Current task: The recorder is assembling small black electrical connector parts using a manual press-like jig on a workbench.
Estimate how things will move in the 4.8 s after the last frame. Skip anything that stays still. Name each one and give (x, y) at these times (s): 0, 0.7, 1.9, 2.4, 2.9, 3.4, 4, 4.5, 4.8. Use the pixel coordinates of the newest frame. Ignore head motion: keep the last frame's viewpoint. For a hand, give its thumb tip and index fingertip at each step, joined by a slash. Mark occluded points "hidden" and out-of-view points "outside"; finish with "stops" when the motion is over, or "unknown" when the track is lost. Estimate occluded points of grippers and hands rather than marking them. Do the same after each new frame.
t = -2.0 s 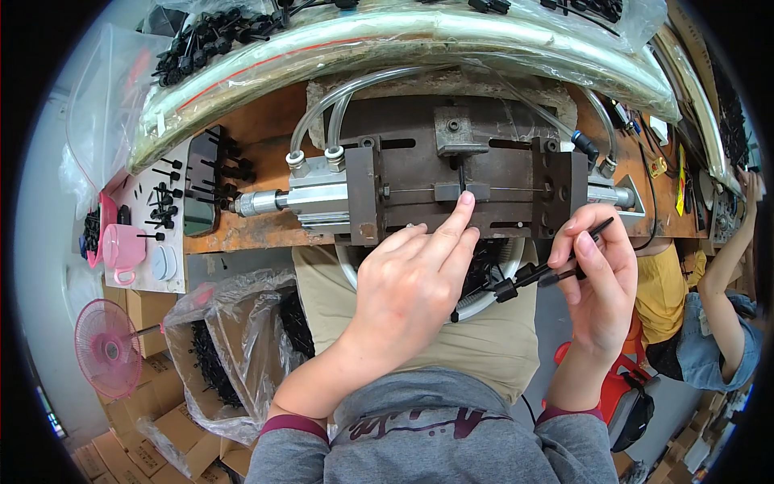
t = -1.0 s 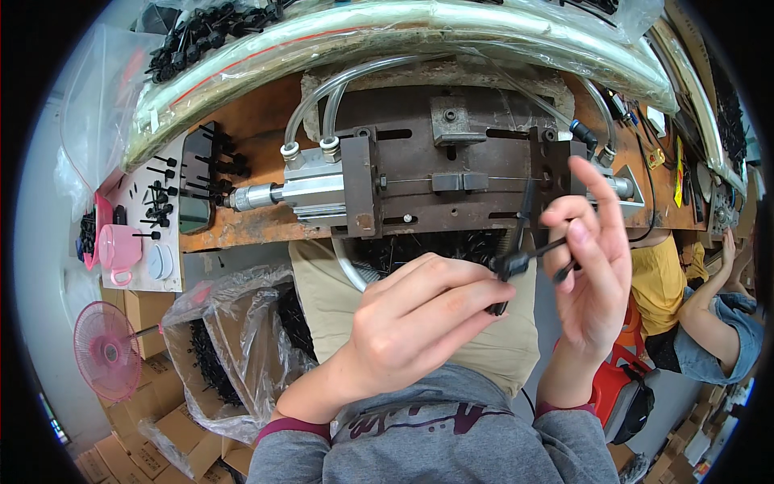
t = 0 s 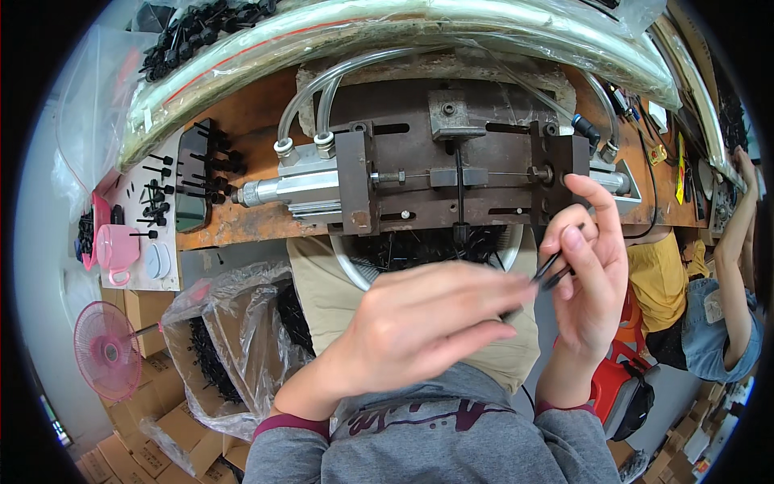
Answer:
black plastic wand with cap: (543, 271) (462, 161) hidden hidden hidden hidden hidden hidden hidden
black plastic wand with cap: (558, 277) (576, 215) (464, 163) (464, 159) (466, 187) hidden hidden hidden hidden
bunch of black plastic wands: hidden hidden outside outside outside (449, 167) (443, 242) (440, 229) (417, 239)
black plastic wand with cap: hidden hidden hidden hidden hidden hidden (472, 241) (469, 249) (493, 221)
left hand: (498, 321)/(515, 279) (461, 248)/(462, 225) (465, 248)/(466, 228) (463, 247)/(464, 227) (475, 277)/(478, 246) (436, 152)/(505, 134) (455, 202)/(487, 219) (419, 199)/(477, 221) (432, 233)/(457, 251)
right hand: (572, 225)/(570, 173) (580, 237)/(567, 186) outside outside outside (473, 199)/(474, 151) (473, 322)/(461, 289) (478, 305)/(475, 285) (493, 276)/(497, 251)

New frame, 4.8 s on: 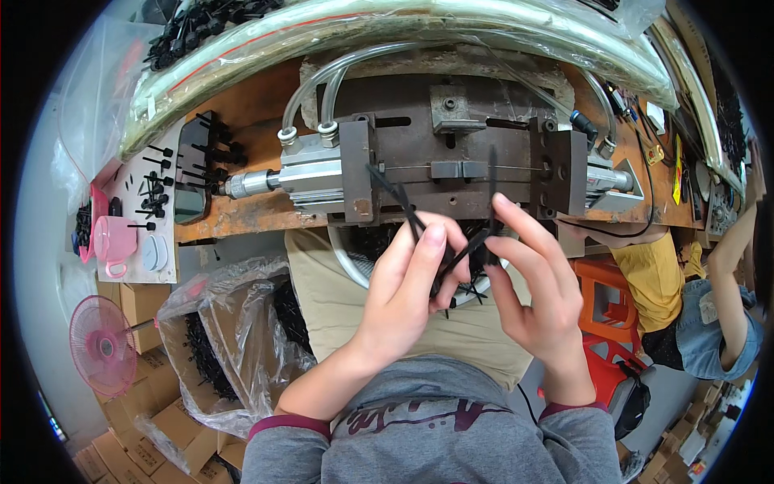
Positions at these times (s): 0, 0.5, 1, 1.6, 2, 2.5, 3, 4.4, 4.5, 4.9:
bunch of black plastic wands: (417, 230) (392, 237) (406, 235) (399, 258) (400, 255) (418, 254) (461, 256) (388, 250) (389, 252) (416, 263)
black plastic wand with cap: (492, 212) (460, 154) (460, 180) hidden hidden hidden hidden hidden hidden hidden
black plastic wand with cap: hidden hidden hidden (466, 180) (459, 155) (459, 186) hidden hidden hidden hidden
black plastic wand with cap: hidden hidden hidden hidden hidden hidden hidden (456, 316) (457, 315) (466, 273)
left hand: (432, 223)/(456, 242) (405, 250)/(443, 259) (416, 255)/(445, 244) (387, 236)/(446, 230) (334, 219)/(455, 229) (353, 222)/(460, 224) (441, 247)/(480, 245) (428, 244)/(458, 264) (432, 245)/(460, 265) (453, 268)/(469, 264)
right hand: (492, 268)/(496, 243) (476, 247)/(469, 217) (462, 285)/(464, 250) (482, 251)/(480, 228) (479, 245)/(472, 220) (445, 319)/(435, 290) (443, 319)/(458, 285) (445, 384)/(460, 348) (444, 382)/(459, 346) (449, 341)/(469, 307)

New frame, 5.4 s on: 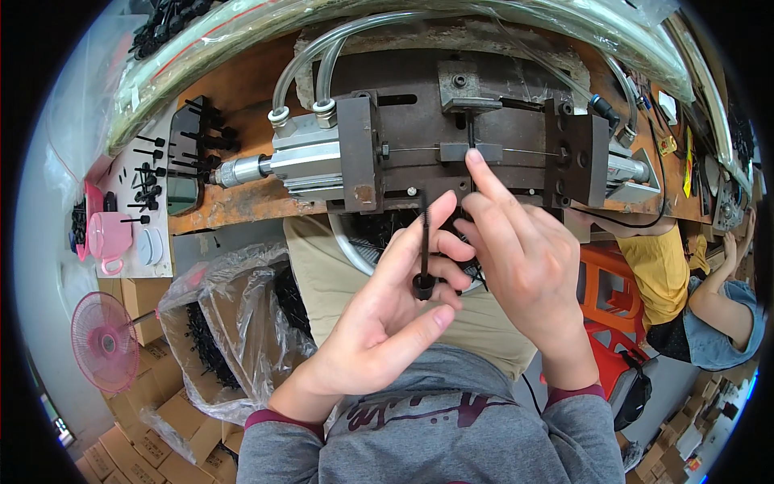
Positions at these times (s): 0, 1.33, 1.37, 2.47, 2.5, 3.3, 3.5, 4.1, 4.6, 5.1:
bunch of black plastic wands: (424, 248) (479, 255) (470, 262) hidden hidden hidden hidden hidden hidden hidden
left hand: (455, 311)/(443, 202) (442, 319)/(438, 283) (444, 311)/(434, 269) unknown
right hand: (479, 231)/(479, 207) (478, 259)/(469, 231) (458, 277)/(451, 242) (485, 271)/(486, 237) (482, 273)/(483, 239) outside outside outside outside unknown

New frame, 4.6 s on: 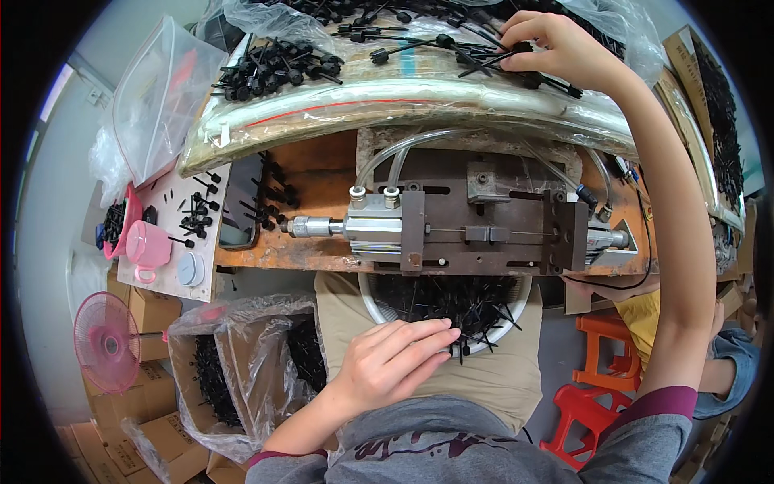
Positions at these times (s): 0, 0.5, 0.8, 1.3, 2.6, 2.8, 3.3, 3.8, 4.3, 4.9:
bunch of black plastic wands: (508, 52) (565, 32) (597, 60) (560, 233) (547, 270) (546, 261) (570, 278) (565, 287) (526, 305) (483, 230)
black plastic wand with cap: hidden hidden hidden (504, 296) (485, 246) (485, 246) hidden hidden hidden hidden
black plastic wand with cap: hidden hidden hidden hidden (525, 305) (513, 295) (484, 221) (484, 220) hidden hidden
left hand: (439, 355)/(450, 333) (442, 362)/(453, 337) (449, 345)/(455, 317) (480, 354)/(495, 316) (498, 351)/(507, 323) (494, 350)/(511, 323) (481, 293)/(485, 269) (479, 292)/(482, 270) (483, 356)/(490, 324) (471, 298)/(478, 279)
right hand: (507, 58)/(504, 42) (563, 29)/(570, 38) (602, 61)/(585, 61) (553, 241)/(537, 240) (509, 299)/(505, 301) (524, 281)/(505, 291) (578, 280)/(548, 305) (551, 296)/(539, 278) (512, 309)/(513, 313) (521, 303)/(515, 289)

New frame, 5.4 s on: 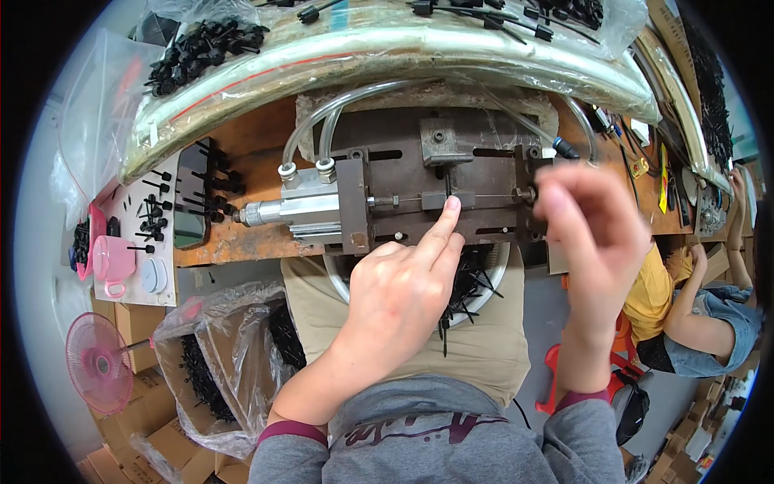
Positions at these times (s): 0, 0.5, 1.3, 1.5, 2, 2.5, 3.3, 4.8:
bunch of black plastic wands: hidden hidden outside outside outside outside (472, 289) (525, 291)
black plastic wand with cap: hidden hidden hidden hidden hidden hidden (464, 219) (447, 185)
left hand: (441, 267)/(447, 246) (450, 319)/(453, 301) (440, 347)/(441, 330) (440, 347)/(439, 329) (444, 352)/(441, 325) (447, 354)/(449, 315) (459, 299)/(462, 252) (447, 269)/(447, 245)
right hand: (538, 192)/(538, 175) (449, 18)/outside outside outside outside outside (461, 235)/(461, 270) (543, 251)/(517, 288)

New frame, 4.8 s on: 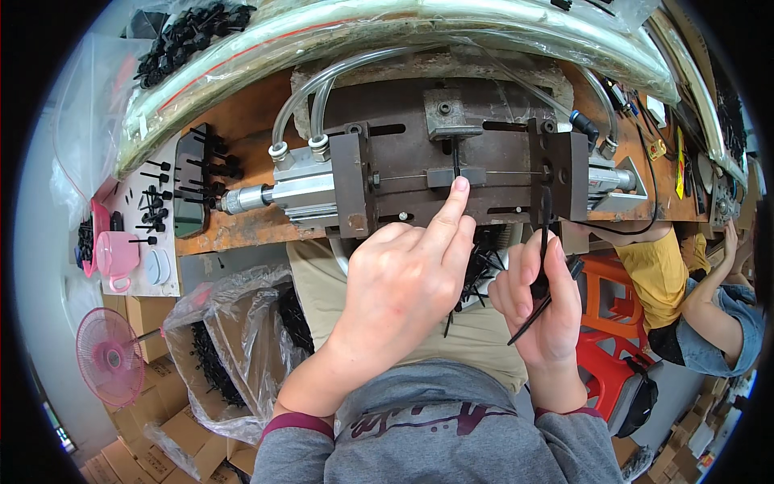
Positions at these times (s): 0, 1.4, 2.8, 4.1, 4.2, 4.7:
bunch of black plastic wands: (541, 278) (525, 299) (571, 289) (457, 161) (458, 160) (458, 167)
black plastic wand with cap: hidden (476, 244) (457, 161) hidden hidden hidden
left hand: (457, 252)/(457, 226) (474, 316)/(495, 288) (461, 256)/(461, 228) (466, 248)/(460, 222) (464, 249)/(460, 223) (467, 258)/(465, 236)
right hand: (560, 235)/(532, 274) (514, 259)/(446, 259) (520, 278)/(525, 256) (503, 267)/(525, 229) (506, 268)/(529, 227) (571, 157)/(571, 123)

